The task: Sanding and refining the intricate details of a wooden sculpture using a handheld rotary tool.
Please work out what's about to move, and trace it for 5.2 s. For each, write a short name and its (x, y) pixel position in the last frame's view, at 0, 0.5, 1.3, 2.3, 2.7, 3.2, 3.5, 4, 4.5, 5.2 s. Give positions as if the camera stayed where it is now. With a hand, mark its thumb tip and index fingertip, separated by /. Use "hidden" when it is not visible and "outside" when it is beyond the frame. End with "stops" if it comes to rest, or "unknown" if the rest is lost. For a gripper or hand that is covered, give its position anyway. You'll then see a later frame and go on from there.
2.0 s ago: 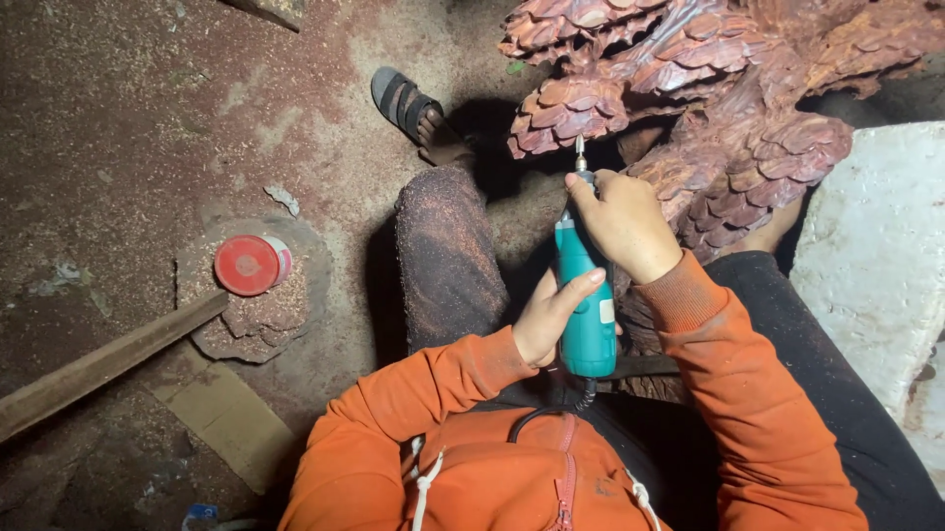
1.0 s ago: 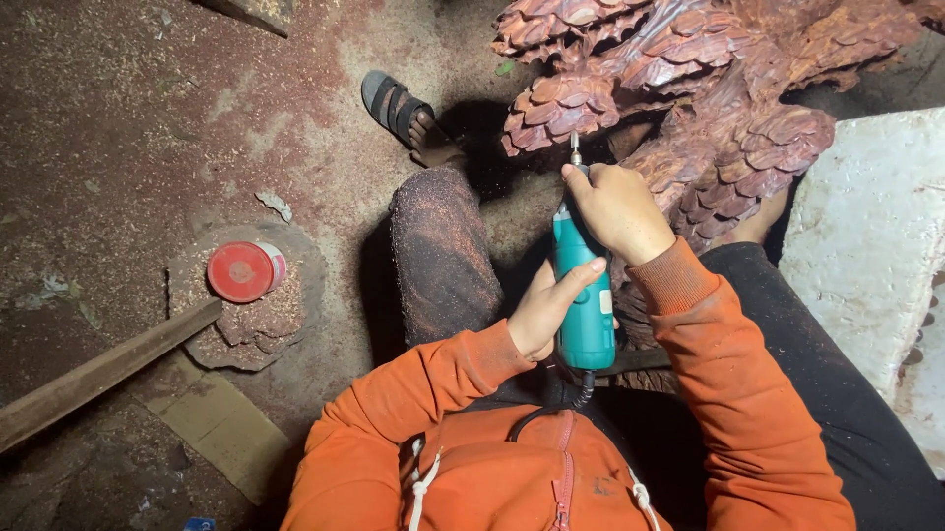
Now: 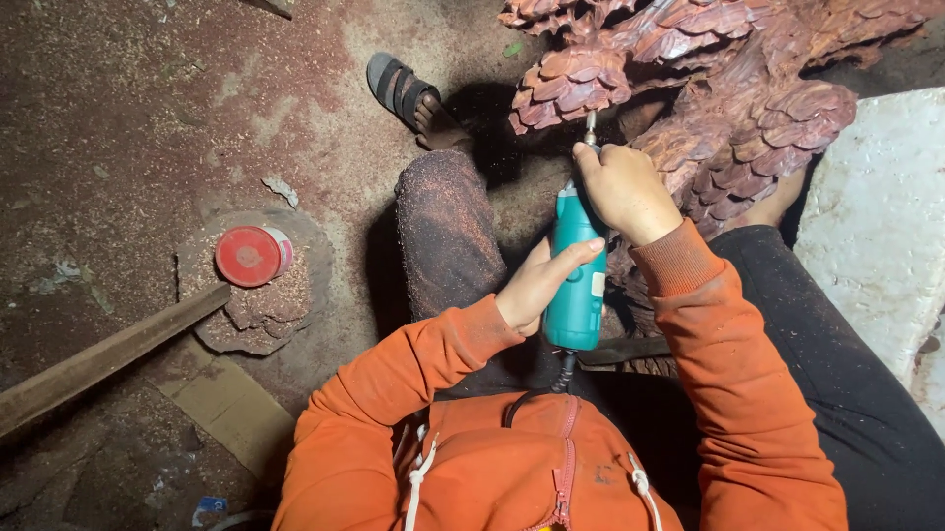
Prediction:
teal rotary tool: (579, 254) (511, 253) (482, 227) (509, 239) (504, 239) (516, 255) stops
left hand: (606, 242)/(598, 241) (527, 264)/(519, 239) (499, 269)/(487, 164) (532, 274)/(495, 191) (523, 277)/(484, 198) (545, 284)/(489, 217) (547, 280)/(492, 212) (550, 279)/(494, 212) (551, 280)/(496, 212) (547, 272)/(490, 201)
right hand: (580, 146)/(597, 181) (538, 170)/(536, 196) (533, 146)/(503, 168) (528, 157)/(507, 160) (514, 169)/(499, 167) (504, 188)/(501, 194) (507, 180)/(512, 194) stops

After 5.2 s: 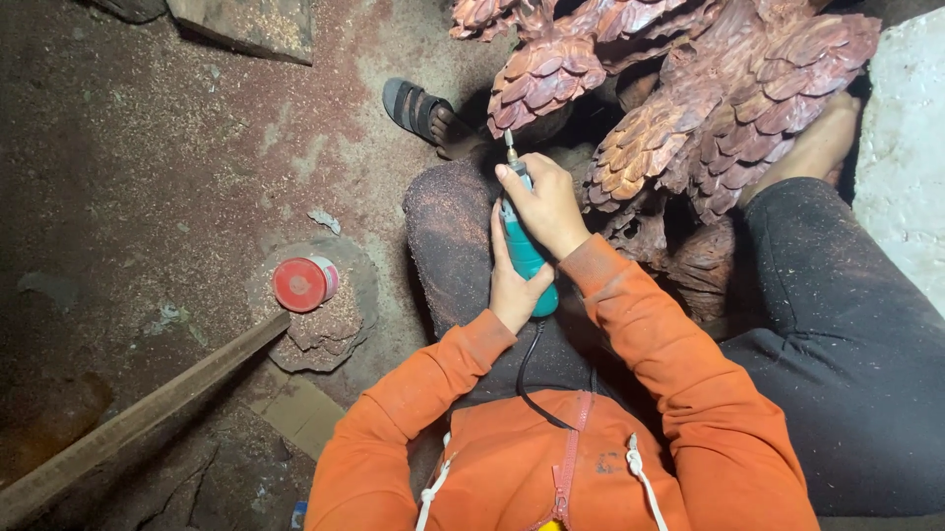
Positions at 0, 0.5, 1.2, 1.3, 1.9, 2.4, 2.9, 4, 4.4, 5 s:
teal rotary tool: (526, 239) (517, 240) (481, 253) (468, 251) (462, 241) (482, 205) (496, 172) (494, 181) stops
left hand: (559, 255)/(494, 191) (546, 262)/(488, 200) (505, 282)/(462, 207) (492, 283)/(454, 203) (483, 273)/(450, 188) (512, 235)/(453, 151) (530, 194)/(461, 114) (530, 198)/(458, 120) (534, 201)/(459, 128) (540, 204)/(460, 135)
right hand: (502, 169)/(512, 180) (498, 168)/(508, 185) (482, 178)/(488, 196) (472, 177)/(477, 195) (474, 168)/(472, 185) (488, 107)/(471, 137) (499, 56)/(484, 92) (481, 66)/(477, 108) (469, 73)/(465, 115) (469, 77)/(471, 119)

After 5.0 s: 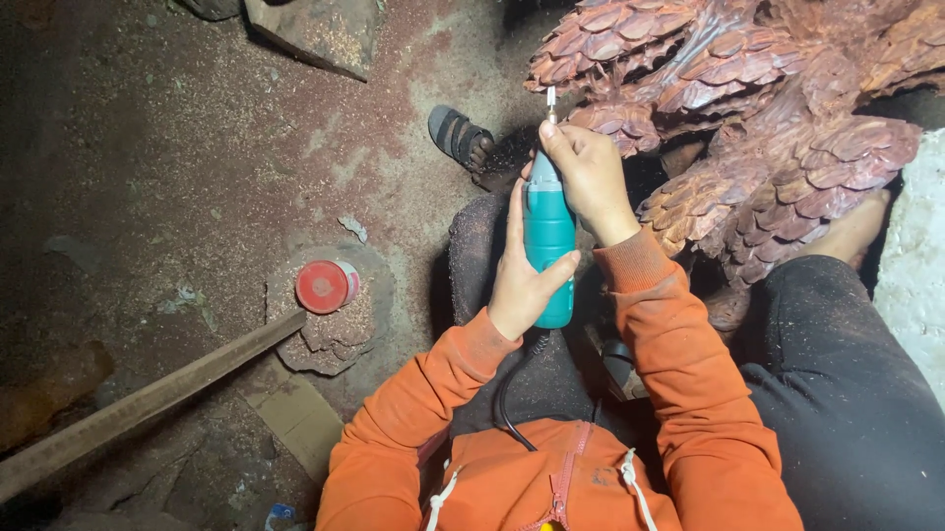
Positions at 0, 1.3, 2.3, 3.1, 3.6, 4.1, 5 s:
teal rotary tool: (549, 226) (544, 226) (562, 217) (574, 210) (574, 214) (572, 217) (538, 202)
left hand: (587, 252)/(519, 175) (580, 247)/(517, 170) (595, 249)/(537, 161) (606, 237)/(557, 136) (590, 252)/(557, 155) (606, 245)/(547, 157) (547, 246)/(534, 140)
right hand: (540, 125)/(532, 162) (538, 125)/(531, 162) (577, 114)/(553, 147) (612, 101)/(580, 131) (594, 105)/(569, 134) (582, 110)/(560, 139) (591, 98)/(557, 118)

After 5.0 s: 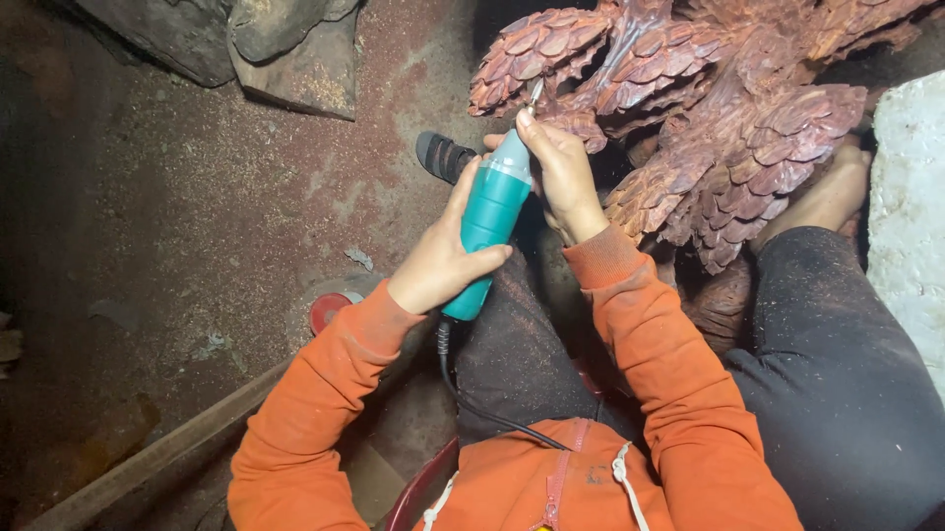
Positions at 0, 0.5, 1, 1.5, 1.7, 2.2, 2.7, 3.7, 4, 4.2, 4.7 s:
teal rotary tool: (492, 215) (480, 211) (473, 211) (477, 212) (494, 211) (540, 204) (537, 208) (496, 204) (492, 206) (489, 206) (476, 216)
left hand: (501, 255)/(477, 159) (506, 241)/(468, 141) (497, 238)/(462, 142) (504, 244)/(465, 142) (522, 245)/(477, 145) (572, 233)/(515, 142) (569, 237)/(506, 148) (526, 235)/(497, 123) (521, 237)/(492, 126) (516, 239)/(490, 128) (508, 246)/(478, 135)
right hand: (523, 112)/(501, 134) (521, 106)/(496, 135) (511, 105)/(489, 136) (516, 111)/(492, 138) (531, 113)/(504, 130) (567, 96)/(545, 131) (556, 97)/(536, 135) (551, 101)/(528, 129) (546, 103)/(524, 130) (545, 108)/(522, 135) (526, 115)/(504, 136)

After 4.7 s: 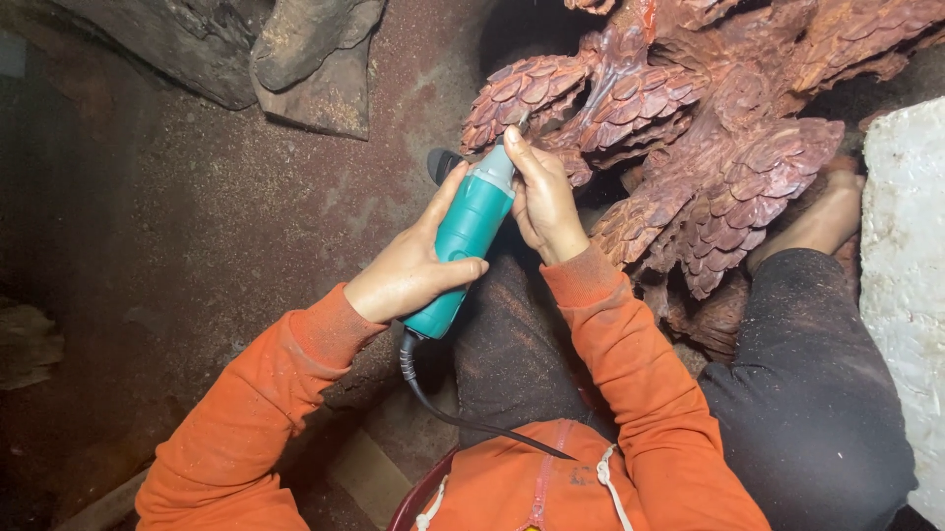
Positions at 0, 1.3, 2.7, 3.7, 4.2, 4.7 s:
teal rotary tool: (468, 233) (472, 225) (494, 235) (516, 243) (514, 242) (538, 218)
left hand: (493, 263)/(465, 158) (493, 257)/(469, 151) (522, 261)/(476, 168) (544, 276)/(493, 186) (542, 276)/(491, 189) (565, 252)/(527, 154)
right hand: (516, 135)/(497, 155) (525, 128)/(505, 152) (521, 133)/(491, 162) (536, 146)/(518, 176) (535, 147)/(518, 175) (579, 118)/(551, 146)

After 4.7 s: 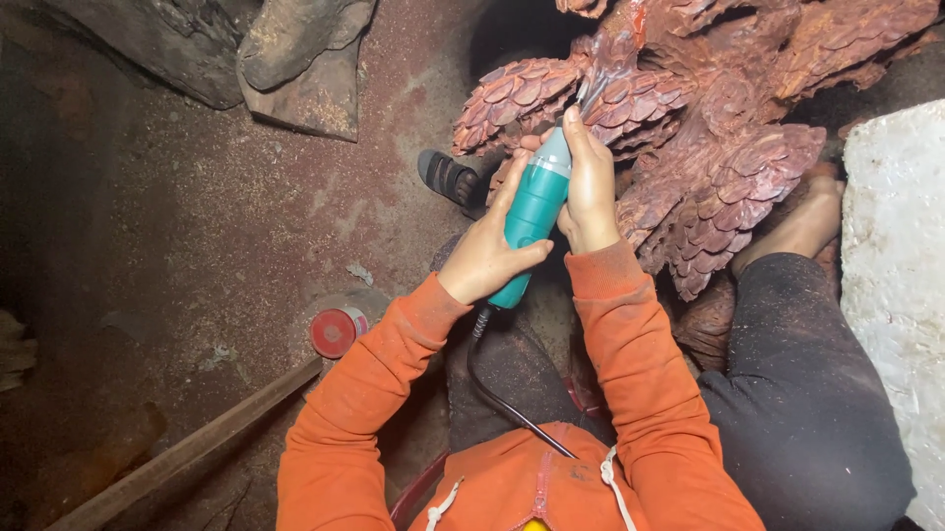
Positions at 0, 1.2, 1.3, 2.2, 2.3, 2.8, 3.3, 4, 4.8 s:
teal rotary tool: (536, 209) (499, 218) (498, 210) (494, 205) (493, 205) (490, 208) (487, 214) (497, 238) (631, 232)
left hand: (563, 242)/(527, 146) (524, 255)/(498, 155) (521, 249)/(502, 145) (510, 245)/(499, 141) (511, 246)/(499, 142) (507, 250)/(494, 149) (504, 257)/(489, 154) (523, 269)/(484, 174) (610, 266)/(649, 260)
right hand: (578, 113)/(549, 139) (538, 123)/(518, 148) (545, 125)/(522, 146) (544, 118)/(524, 143) (546, 119)/(522, 143) (539, 120)/(521, 147) (531, 130)/(515, 153) (516, 145)/(500, 169) (591, 107)/(581, 150)

